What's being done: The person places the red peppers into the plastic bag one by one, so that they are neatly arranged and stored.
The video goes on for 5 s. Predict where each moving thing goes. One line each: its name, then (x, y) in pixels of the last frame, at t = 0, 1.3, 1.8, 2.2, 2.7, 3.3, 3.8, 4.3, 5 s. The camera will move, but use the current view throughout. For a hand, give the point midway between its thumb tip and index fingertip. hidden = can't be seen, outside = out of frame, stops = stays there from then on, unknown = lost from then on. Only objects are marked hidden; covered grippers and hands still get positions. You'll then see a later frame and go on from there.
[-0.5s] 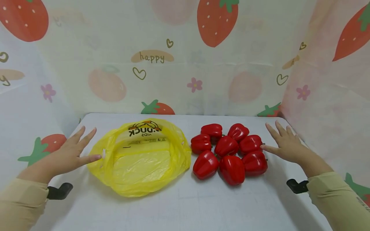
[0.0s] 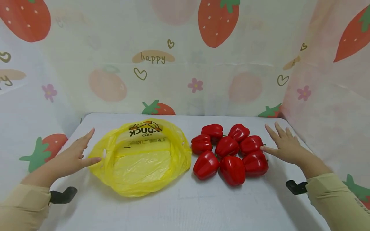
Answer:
left hand: (102, 142) (99, 153) stops
right hand: (255, 135) (255, 140) (252, 147) (249, 155) (249, 158) (252, 159) (249, 160) (252, 158) (248, 159)

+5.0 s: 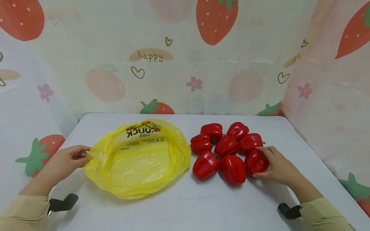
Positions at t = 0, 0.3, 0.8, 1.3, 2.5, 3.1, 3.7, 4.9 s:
red bell pepper: (257, 163) (256, 163) (256, 163) (257, 164) (257, 157) (246, 140) (219, 130) (168, 130)
right hand: (248, 158) (248, 160) (248, 160) (251, 160) (252, 155) (242, 139) (217, 129) (169, 129)

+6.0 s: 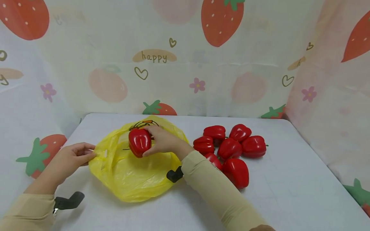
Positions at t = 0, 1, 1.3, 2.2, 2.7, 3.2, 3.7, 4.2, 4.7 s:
red bell pepper: (140, 142) (128, 149) stops
right hand: (143, 140) (131, 145) (131, 145) (131, 145) (135, 142) (141, 137) (154, 132) (179, 127) (204, 126)

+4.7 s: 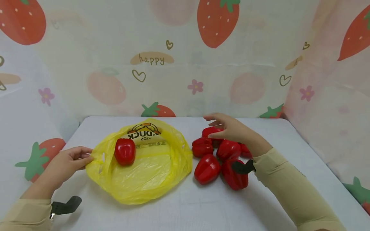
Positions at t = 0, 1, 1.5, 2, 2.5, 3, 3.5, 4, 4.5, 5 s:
red bell pepper: (235, 175) (235, 175) (235, 175) (235, 175) (235, 175) (235, 175) (235, 173) (236, 171) (238, 163) (229, 155)
right hand: (202, 127) (229, 143) (231, 155) (231, 161) (232, 166) (231, 168) (232, 167) (234, 166) (236, 159) (228, 151)

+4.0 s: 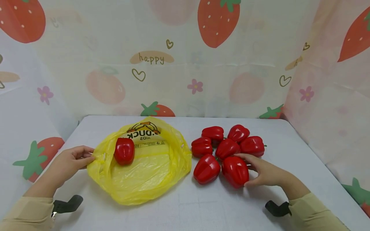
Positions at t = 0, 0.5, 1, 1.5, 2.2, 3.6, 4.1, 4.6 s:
red bell pepper: (235, 171) (237, 163) (229, 155) (213, 147) (190, 142) (148, 146) (146, 146) (143, 146)
right hand: (233, 166) (235, 159) (227, 151) (212, 144) (190, 138) (150, 141) (148, 141) (146, 141)

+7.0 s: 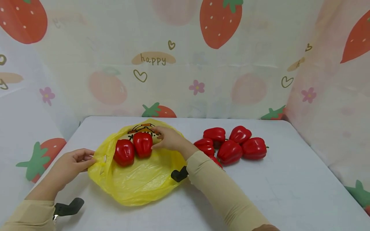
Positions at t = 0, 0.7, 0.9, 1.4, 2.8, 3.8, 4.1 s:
right hand: (151, 136) (160, 130) (166, 128) (187, 123) (242, 127) (256, 143) (255, 144)

